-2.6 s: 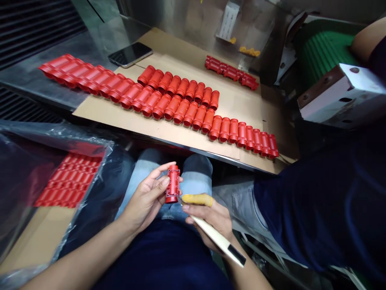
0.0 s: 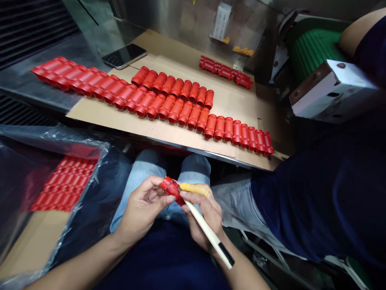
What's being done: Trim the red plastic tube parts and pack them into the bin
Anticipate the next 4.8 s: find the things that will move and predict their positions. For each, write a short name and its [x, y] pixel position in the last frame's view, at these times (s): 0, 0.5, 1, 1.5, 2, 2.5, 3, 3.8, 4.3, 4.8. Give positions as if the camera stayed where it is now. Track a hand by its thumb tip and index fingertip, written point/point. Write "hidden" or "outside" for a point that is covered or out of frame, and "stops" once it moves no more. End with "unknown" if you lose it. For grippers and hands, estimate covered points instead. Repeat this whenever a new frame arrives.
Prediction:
red plastic tube part: [173, 189] [177, 194] [168, 190] [165, 187] [165, 188] [163, 188] [166, 187] [161, 182] [165, 182] [171, 193]
cream-handled utility knife: [208, 231] [233, 196] [221, 196] [216, 226] [214, 228] [217, 233] [214, 244] [220, 221] [208, 240] [215, 236]
left hand: [176, 195]/[170, 189] [174, 192]/[170, 182] [168, 191]/[175, 178] [173, 188]/[172, 182] [170, 188]/[172, 183] [168, 188]/[170, 183] [169, 184]/[166, 171] [164, 187]/[159, 164] [164, 179]/[169, 163] [171, 184]/[180, 176]
right hand: [186, 207]/[181, 195] [215, 187]/[209, 184] [188, 192]/[190, 197] [186, 205]/[182, 197] [187, 206]/[183, 198] [189, 209]/[186, 200] [187, 210]/[179, 201] [197, 238]/[190, 234] [177, 219]/[171, 209] [177, 221]/[167, 214]

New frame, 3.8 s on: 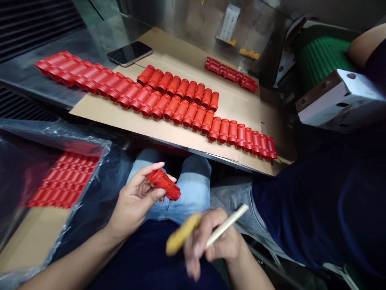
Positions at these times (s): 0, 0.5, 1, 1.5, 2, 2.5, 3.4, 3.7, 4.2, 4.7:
red plastic tube part: [164, 184] [168, 184] [174, 195] [173, 191] [174, 194] [174, 192] [174, 194] [174, 196] [170, 193] [175, 199]
cream-handled utility knife: [224, 227] [212, 246] [218, 242] [222, 243] [212, 234] [210, 235] [218, 243] [214, 241] [203, 247] [222, 191]
left hand: [167, 189]/[163, 166] [167, 182]/[172, 165] [174, 186]/[183, 178] [174, 182]/[180, 172] [175, 197]/[173, 178] [179, 198]/[175, 182] [179, 199]/[173, 182] [180, 202]/[174, 185] [176, 199]/[167, 186] [173, 188]/[182, 175]
right hand: [202, 244]/[194, 240] [180, 223]/[176, 213] [181, 225]/[170, 218] [183, 261]/[181, 259] [189, 206]/[186, 197] [187, 205]/[184, 195] [191, 211]/[187, 201] [189, 210]/[185, 200] [187, 207]/[184, 200] [221, 207]/[213, 207]

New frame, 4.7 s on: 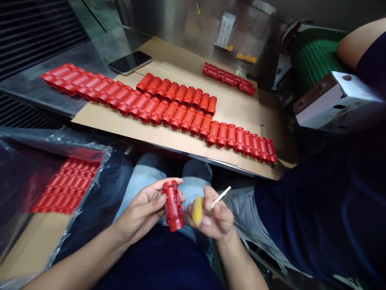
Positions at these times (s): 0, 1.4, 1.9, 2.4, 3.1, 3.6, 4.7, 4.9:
red plastic tube part: [173, 205] [219, 107] stops
red plastic tube part: [211, 72] [211, 72] [215, 72] [190, 120] [179, 194] [174, 194] [168, 188] [167, 188]
cream-handled utility knife: [220, 197] [230, 204] [236, 198] [243, 192] [225, 211] [221, 222] [207, 243] [209, 241]
left hand: [170, 194]/[180, 181] [230, 102]/[226, 95] [223, 74]/[221, 68] [202, 101]/[193, 104] [167, 185]/[165, 196] [171, 198]/[165, 180] [166, 181]/[168, 172] [165, 181]/[167, 172]
right hand: [218, 214]/[210, 213] [209, 193]/[204, 192] unknown

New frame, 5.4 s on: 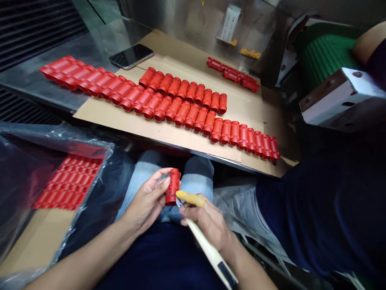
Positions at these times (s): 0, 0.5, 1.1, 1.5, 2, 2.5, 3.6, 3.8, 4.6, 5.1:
red plastic tube part: [173, 186] [170, 182] [168, 183] [168, 184] [176, 190] [177, 190] [178, 194] [178, 194] [178, 198] [181, 193]
cream-handled utility knife: [210, 251] [216, 234] [213, 236] [217, 236] [216, 232] [211, 235] [221, 228] [219, 228] [235, 211] [226, 196]
left hand: [172, 178]/[173, 171] [168, 180]/[161, 174] [168, 183]/[162, 177] [167, 185]/[160, 178] [175, 191]/[170, 183] [177, 195]/[172, 186] [175, 195]/[172, 184] [175, 196]/[172, 183] [173, 190]/[173, 177] [167, 188]/[180, 183]
right hand: [185, 220]/[177, 213] [193, 209]/[190, 200] [191, 209]/[188, 199] [193, 208]/[191, 201] [192, 206]/[189, 200] [188, 205]/[186, 198] [192, 206]/[190, 199] [191, 205]/[189, 198] [212, 196]/[207, 189] [193, 193]/[193, 198]

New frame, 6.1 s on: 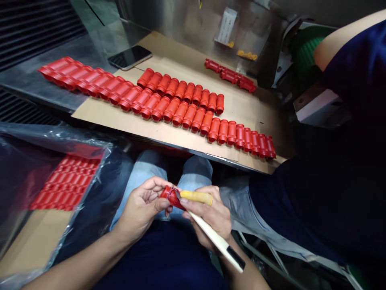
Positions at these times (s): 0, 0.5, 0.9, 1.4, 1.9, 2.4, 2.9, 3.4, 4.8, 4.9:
red plastic tube part: [173, 197] [174, 197] [174, 195] [172, 197] [175, 201] [175, 206] [172, 210] [167, 204] [161, 191] [163, 195]
cream-handled utility knife: [213, 237] [214, 236] [217, 237] [213, 235] [223, 220] [227, 200] [216, 202] [221, 204] [215, 197] [213, 195]
left hand: [172, 200]/[171, 189] [174, 201]/[173, 189] [172, 198]/[169, 187] [174, 204]/[170, 189] [166, 203]/[165, 191] [160, 198]/[171, 188] [175, 210]/[175, 190] [163, 196]/[168, 181] [148, 189]/[154, 174] [161, 204]/[162, 182]
right hand: [185, 212]/[180, 202] [186, 211]/[181, 201] [191, 209]/[185, 201] [187, 210]/[181, 201] [196, 203]/[192, 196] [206, 198]/[200, 198] [180, 202]/[178, 206] [193, 189]/[192, 195] [183, 201]/[185, 203] [177, 207]/[179, 205]

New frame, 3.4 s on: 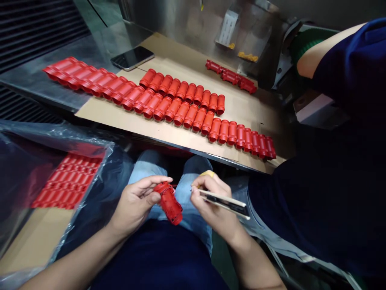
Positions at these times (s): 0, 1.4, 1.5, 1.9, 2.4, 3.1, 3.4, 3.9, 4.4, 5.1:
red plastic tube part: [169, 202] [163, 189] [164, 193] [162, 189] [162, 189] [160, 190] [161, 189] [169, 189] [164, 185] [166, 188]
cream-handled utility knife: [222, 203] [216, 196] [214, 194] [218, 232] [214, 230] [218, 227] [217, 228] [218, 204] [214, 191] [217, 224]
left hand: [165, 194]/[170, 180] [150, 187]/[156, 172] [163, 202]/[164, 180] [168, 198]/[168, 183] [169, 198]/[169, 183] [165, 196]/[167, 183] [166, 194]/[169, 185] [171, 189]/[171, 167] [170, 194]/[164, 166] [168, 189]/[169, 164]
right hand: [195, 188]/[193, 194] [185, 199]/[186, 202] [179, 205]/[180, 204] [192, 209]/[189, 197] [186, 211]/[182, 199] [188, 215]/[185, 201] [189, 212]/[186, 201] [191, 195]/[188, 189] [202, 188]/[193, 186] [188, 211]/[184, 201]

